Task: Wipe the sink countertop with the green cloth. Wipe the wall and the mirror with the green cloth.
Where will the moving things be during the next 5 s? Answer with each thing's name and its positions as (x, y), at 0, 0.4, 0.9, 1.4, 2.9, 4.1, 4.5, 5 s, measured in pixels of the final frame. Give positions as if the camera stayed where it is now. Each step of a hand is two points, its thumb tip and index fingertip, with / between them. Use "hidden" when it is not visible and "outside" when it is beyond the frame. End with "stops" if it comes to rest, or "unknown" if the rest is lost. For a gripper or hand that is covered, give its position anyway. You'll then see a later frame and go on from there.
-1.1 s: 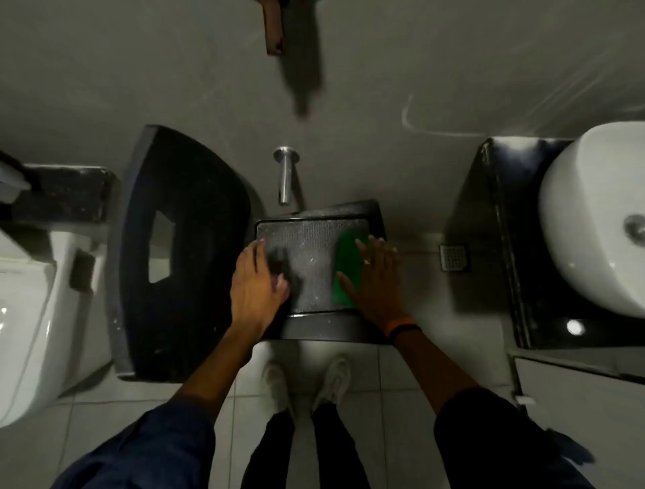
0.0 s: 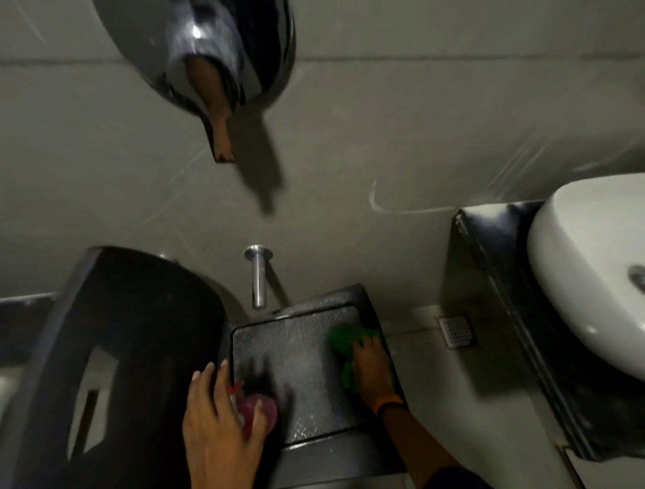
green cloth: (352, 351) (398, 198) hidden hidden hidden hidden outside outside
left hand: (263, 406)/(228, 368) (293, 223)/(252, 133) unknown
right hand: (359, 356)/(354, 340) (430, 206)/(414, 166) unknown

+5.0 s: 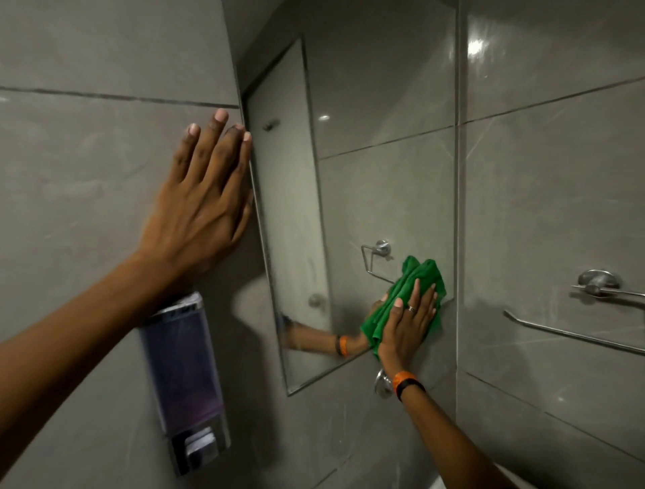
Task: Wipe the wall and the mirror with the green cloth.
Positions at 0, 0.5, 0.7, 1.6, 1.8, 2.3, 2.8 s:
green cloth: (406, 305) (332, 328) (324, 318) (268, 0) outside outside outside
left hand: (250, 188)/(240, 126) (250, 187)/(238, 126) (250, 187)/(236, 125) (126, 82)/outside (62, 39)/outside outside outside
right hand: (400, 303)/(416, 286) (317, 332)/(342, 305) (310, 317)/(337, 294) outside outside outside outside

